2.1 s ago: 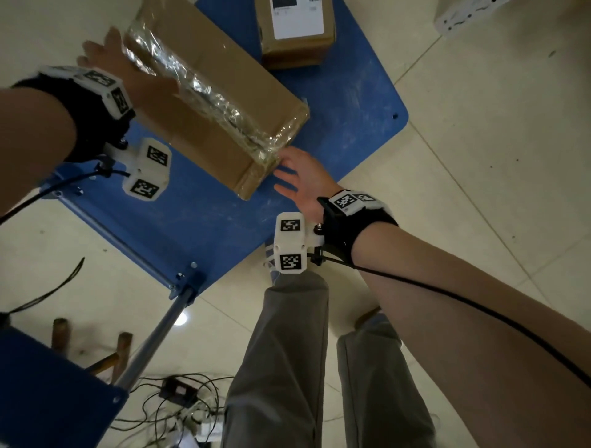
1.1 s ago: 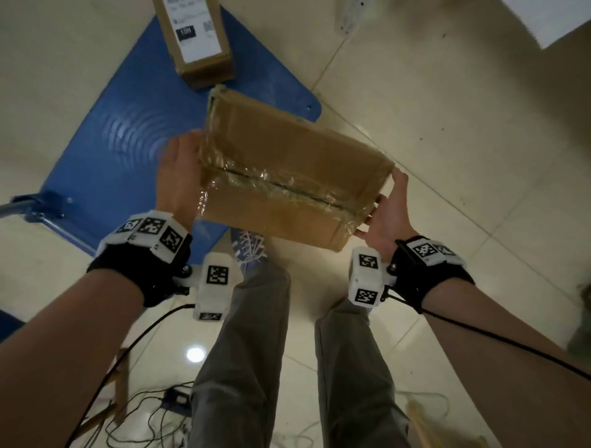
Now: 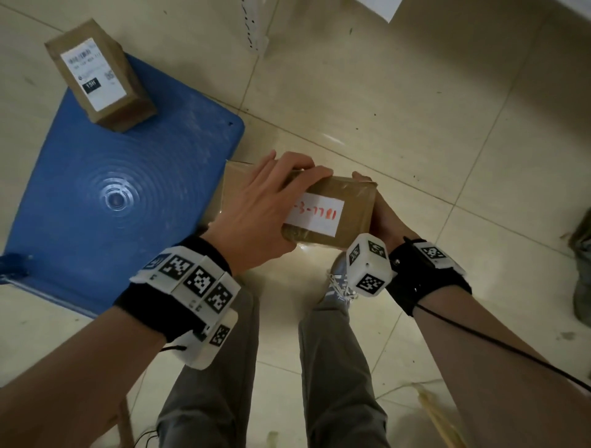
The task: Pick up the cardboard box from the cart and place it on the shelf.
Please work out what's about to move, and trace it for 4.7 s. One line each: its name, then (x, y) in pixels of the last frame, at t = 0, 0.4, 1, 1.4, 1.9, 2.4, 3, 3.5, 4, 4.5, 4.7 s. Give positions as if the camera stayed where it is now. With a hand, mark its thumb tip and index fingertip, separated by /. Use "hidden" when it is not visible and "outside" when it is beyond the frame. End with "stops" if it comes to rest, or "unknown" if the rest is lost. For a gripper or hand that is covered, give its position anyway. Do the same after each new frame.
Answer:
large taped cardboard box labeled 15-3-7781: (303, 205) (317, 206) (314, 217) (444, 243) hidden hidden hidden hidden hidden hidden hidden
left hand: (306, 236)/(323, 172) (316, 190)/(296, 130) (272, 169)/(273, 184) (323, 142)/(332, 210) unknown
right hand: (350, 174)/(324, 202) (367, 204)/(338, 204) (375, 188)/(356, 204) outside/(521, 216) unknown

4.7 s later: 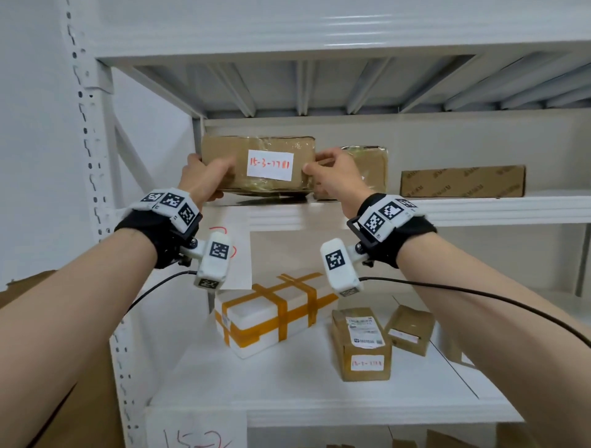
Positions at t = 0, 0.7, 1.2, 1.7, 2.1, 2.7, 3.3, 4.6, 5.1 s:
large taped cardboard box labeled 15-3-7781: (260, 165) (268, 179) stops
left hand: (236, 163)/(213, 158) (244, 185)/(228, 178) (243, 190)/(225, 172) (185, 193)/(187, 215) (94, 349)/(63, 404) outside outside outside unknown
right hand: (303, 167)/(314, 158) (306, 181)/(318, 168) (307, 180)/(301, 180) (254, 201)/(249, 204) (132, 342)/(135, 350) outside outside outside outside

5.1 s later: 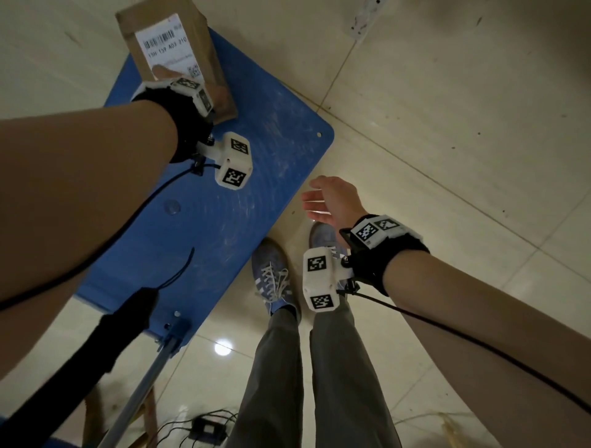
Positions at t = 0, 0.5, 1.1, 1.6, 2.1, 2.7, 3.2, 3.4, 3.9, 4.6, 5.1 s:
small cardboard box with orange tape labeled 15-3-7782: (212, 81) (265, 116) hidden hidden hidden hidden hidden hidden hidden hidden hidden
right hand: (314, 182)/(310, 185) (331, 140)/(324, 161) unknown

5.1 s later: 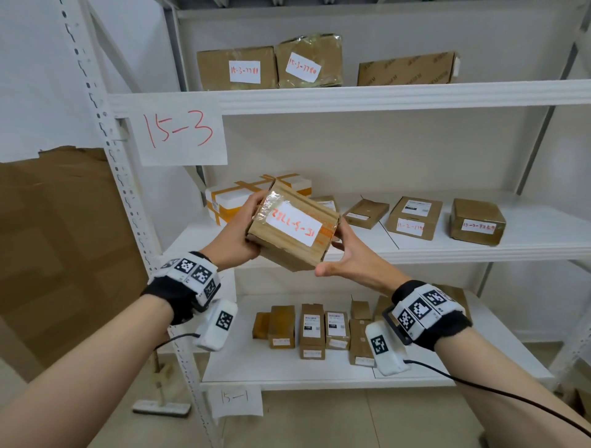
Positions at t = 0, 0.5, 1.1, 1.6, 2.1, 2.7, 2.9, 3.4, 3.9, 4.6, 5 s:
small cardboard box with orange tape labeled 15-3-7782: (294, 225) (279, 248) (316, 227) (322, 186) (357, 76) (385, 39) (396, 21) (403, 6) (421, 26) (397, 63) (389, 63)
flat printed cardboard box: (407, 70) (407, 70) (407, 70) (407, 70) (407, 70) (405, 74) (405, 75) (404, 77) (432, 77) (436, 76) (458, 70)
left hand: (264, 242)/(273, 196) (266, 234)/(302, 203) (311, 230)/(305, 195) (322, 199)/(304, 141) (361, 99)/(335, 19) (376, 81)/outside (388, 56)/outside (392, 38)/outside (412, 57)/outside (378, 72)/(382, 27) (313, 16)/outside
right hand: (311, 269)/(317, 208) (270, 255)/(308, 176) (336, 204)/(324, 217) (344, 183)/(334, 194) (389, 66)/(371, 80) (440, 9)/(393, 42) (461, 8)/(419, 38) (439, 61)/(450, 53) (435, 64)/(464, 56) (439, 60)/(458, 58) (401, 38)/(415, 24)

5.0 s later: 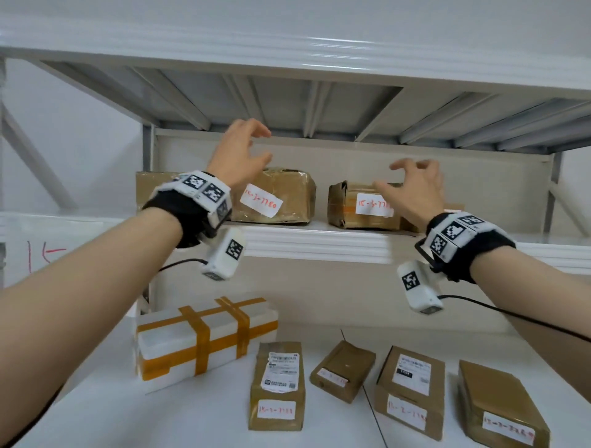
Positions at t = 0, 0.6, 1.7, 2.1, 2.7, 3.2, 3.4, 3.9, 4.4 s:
small cardboard box with orange tape labeled 15-3-7782: (363, 205) (347, 204) (357, 206) (358, 206) (357, 206) (323, 203) (313, 203) (311, 204) (323, 204)
tape-wrapped cardboard box with tilted label: (272, 197) (266, 195) (306, 200) (303, 197) (251, 147) (178, 136) (140, 142) (81, 152) (164, 189)
left hand: (271, 152)/(269, 134) (277, 169)/(253, 165) (326, 187)/(307, 194) (322, 181)/(294, 177) (285, 130)/(252, 116) (213, 122)/(182, 106) (171, 131)/(141, 110) (122, 140)/(79, 125) (203, 175)/(174, 167)
right hand: (375, 182)/(391, 169) (343, 195)/(374, 183) (343, 197)/(381, 181) (344, 198)/(383, 183) (337, 198)/(377, 181) (301, 193)/(342, 179) (293, 191)/(333, 177) (290, 193)/(330, 175) (296, 192)/(333, 175)

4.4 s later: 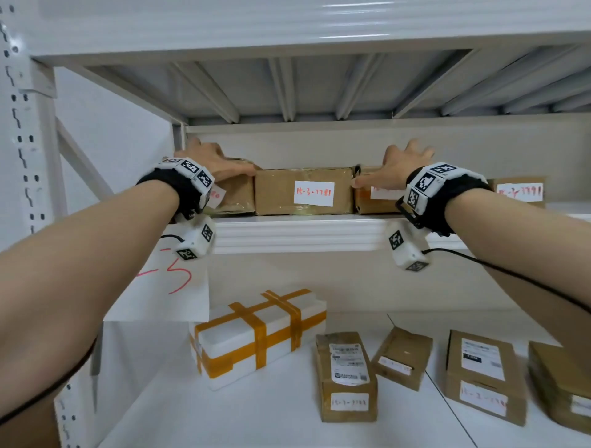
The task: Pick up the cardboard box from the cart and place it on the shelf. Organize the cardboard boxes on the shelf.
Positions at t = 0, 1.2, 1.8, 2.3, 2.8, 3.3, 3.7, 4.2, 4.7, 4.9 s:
small cardboard box with orange tape labeled 15-3-7782: (383, 189) (411, 187) (413, 187) (413, 187) (413, 187) (413, 187) hidden hidden hidden hidden
tape-wrapped cardboard box with tilted label: (226, 188) (243, 183) (243, 183) (243, 183) (243, 183) hidden hidden hidden hidden hidden
left hand: (261, 170)/(224, 165) (317, 192)/(299, 169) (337, 193)/(326, 185) (354, 198)/(334, 191) (395, 205)/(388, 222) (478, 304)/(451, 318) (466, 345)/(467, 349) (409, 352)/(409, 349) (373, 350)/(366, 347) (367, 337)/(355, 333)
right hand: (358, 179)/(394, 157) (397, 186)/(410, 165) (500, 178)/(501, 179) (485, 194)/(479, 189) (477, 201)/(495, 221) (555, 279)/(577, 312) (578, 326)/(584, 339) (490, 367)/(486, 352) (447, 366)/(445, 350) (446, 370)/(441, 351)

